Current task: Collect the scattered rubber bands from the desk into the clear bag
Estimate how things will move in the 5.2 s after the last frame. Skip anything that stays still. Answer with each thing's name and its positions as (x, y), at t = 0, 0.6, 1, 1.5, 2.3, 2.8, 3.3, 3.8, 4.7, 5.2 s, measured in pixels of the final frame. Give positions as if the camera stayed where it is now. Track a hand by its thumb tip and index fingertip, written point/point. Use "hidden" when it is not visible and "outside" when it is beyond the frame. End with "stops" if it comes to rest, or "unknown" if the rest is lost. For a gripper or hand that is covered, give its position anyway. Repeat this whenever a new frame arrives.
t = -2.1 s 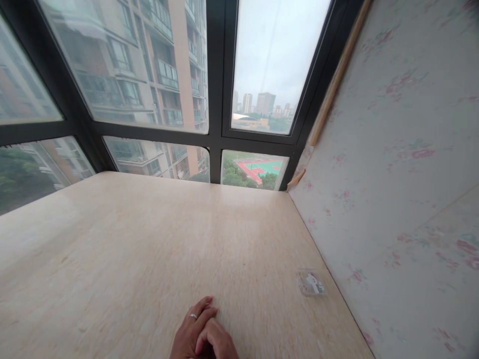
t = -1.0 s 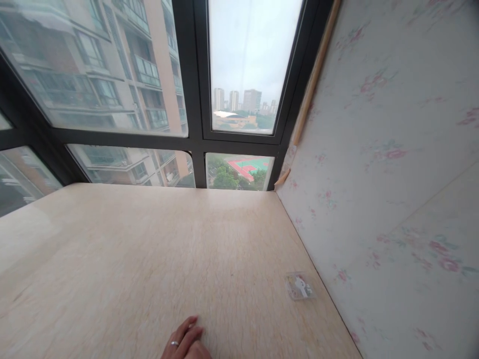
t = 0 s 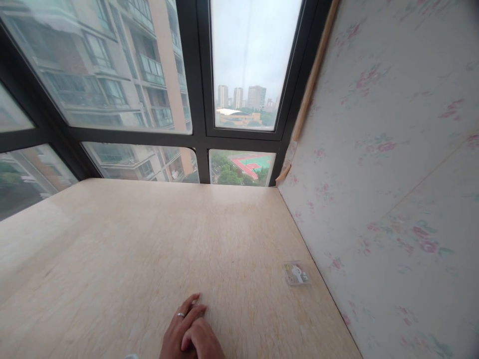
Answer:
left hand: (195, 328)/(205, 308) (198, 328)/(207, 307) (203, 315)/(212, 297) (213, 305)/(216, 283) (205, 312)/(214, 287) (207, 308)/(214, 287) (213, 303)/(214, 286) (216, 301)/(214, 284) stops
right hand: outside/(184, 353) outside/(188, 352) (206, 344)/(203, 334) (195, 346)/(213, 312) (204, 331)/(207, 322) (204, 340)/(206, 326) (206, 341)/(201, 328) (206, 341)/(204, 356) (225, 334)/(216, 342) (308, 320)/(313, 340)

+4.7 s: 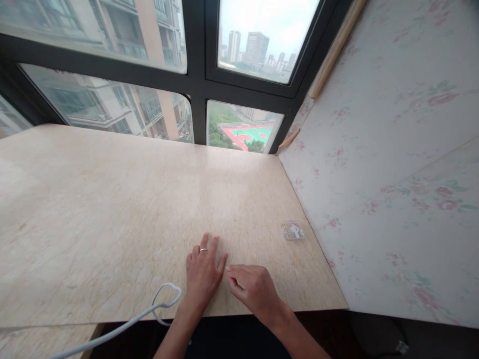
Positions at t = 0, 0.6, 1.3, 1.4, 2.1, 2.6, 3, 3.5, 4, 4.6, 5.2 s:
clear plastic box base: (293, 232) (293, 232) (293, 232) (293, 232) (282, 239) (248, 240) (235, 241) (225, 247) (218, 251) (215, 261) (93, 259)
clear plastic box lid: (293, 230) (293, 230) (293, 230) (293, 230) (285, 236) (252, 236) (239, 238) (232, 244) (224, 247) (230, 249) (298, 250)
bunch of colored rubber bands: (292, 232) (292, 232) (292, 232) (292, 232) (282, 239) (247, 238) (234, 240) (224, 246) (217, 250) (216, 260) (92, 258)
left hand: (222, 253)/(216, 238) (221, 250)/(215, 237) (221, 248)/(214, 237) (220, 248)/(214, 237) (280, 255)/(267, 224) (250, 251)/(239, 225) (237, 251)/(226, 225) (227, 259)/(219, 230) (219, 262)/(212, 232) (211, 276)/(209, 240) (59, 258)/(85, 244)
right hand: (233, 276)/(225, 283) (304, 264)/(306, 278) (302, 243)/(300, 217) (299, 240)/(294, 214) (288, 249)/(287, 218) (258, 250)/(253, 228) (244, 251)/(231, 230) (234, 257)/(226, 248) (226, 259)/(221, 252) (236, 266)/(222, 231) (301, 252)/(290, 242)

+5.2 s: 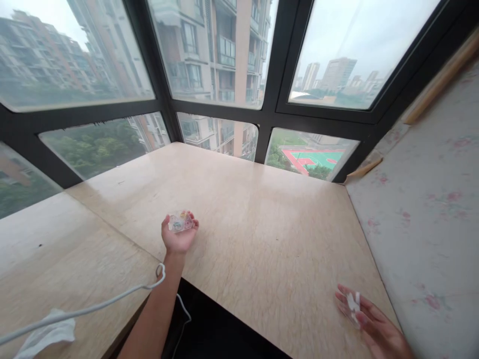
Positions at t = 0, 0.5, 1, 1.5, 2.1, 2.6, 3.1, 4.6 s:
clear plastic box base: (180, 222) (185, 208) (184, 203) (277, 242) (343, 292) stops
clear plastic box lid: (353, 304) (352, 304) (351, 303) (380, 302) (363, 253) (356, 254) (357, 259) (357, 259)
bunch of colored rubber bands: (180, 221) (193, 215) (193, 213) (193, 213) (193, 213) (193, 213) (193, 213) hidden
left hand: (169, 214)/(180, 211) (195, 208)/(186, 201) (188, 193)/(188, 195) (286, 250)/(275, 227) (348, 312)/(350, 273) (352, 309)/(350, 273) (347, 312)/(346, 272) (206, 209)/(206, 206)

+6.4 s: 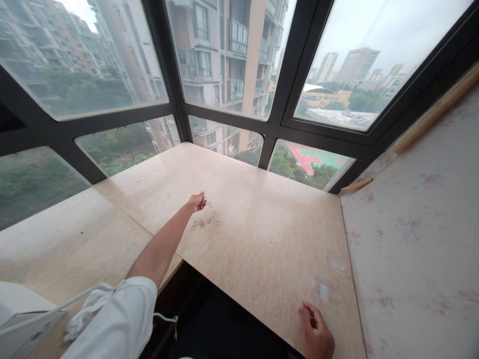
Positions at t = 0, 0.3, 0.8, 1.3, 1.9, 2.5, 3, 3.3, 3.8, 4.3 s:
left hand: (207, 194)/(206, 196) (206, 194)/(204, 194) (222, 193)/(221, 193) (258, 222)/(259, 216) (269, 221)/(267, 219) (233, 200)/(233, 202) (235, 201)/(233, 202) (247, 207)/(244, 207) (206, 214)/(201, 211) (206, 223)/(207, 224)

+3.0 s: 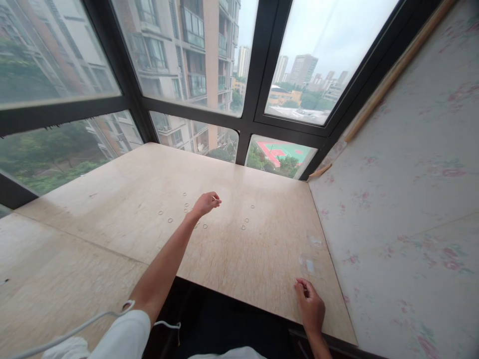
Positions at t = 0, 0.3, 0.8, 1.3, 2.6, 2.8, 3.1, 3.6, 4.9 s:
bunch of colored rubber bands: (192, 225) (192, 225) (192, 225) (189, 224) (193, 220) (193, 220) (193, 220) (193, 220) (199, 218)
left hand: (221, 201)/(219, 202) (235, 204)/(231, 205) (191, 220)/(183, 217) (192, 229)/(193, 230) (175, 194)/(171, 198) (172, 196)/(169, 200) (192, 203)/(188, 205) (225, 217)/(223, 215) (197, 223)/(199, 222)

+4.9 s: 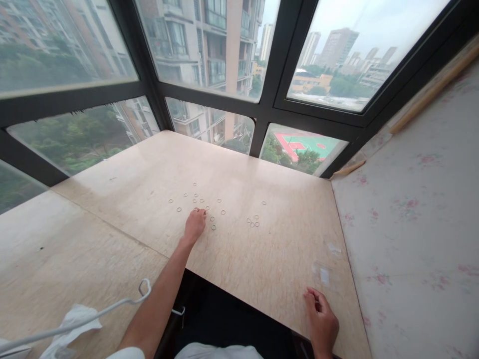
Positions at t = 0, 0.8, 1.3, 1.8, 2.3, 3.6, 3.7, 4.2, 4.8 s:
left hand: (204, 215)/(206, 214) (209, 201)/(210, 203) (208, 188)/(206, 187) (209, 191)/(205, 189) (216, 200)/(213, 201) (184, 211)/(187, 208) (181, 218)/(182, 213) (196, 225)/(192, 219) (238, 247)/(241, 238)

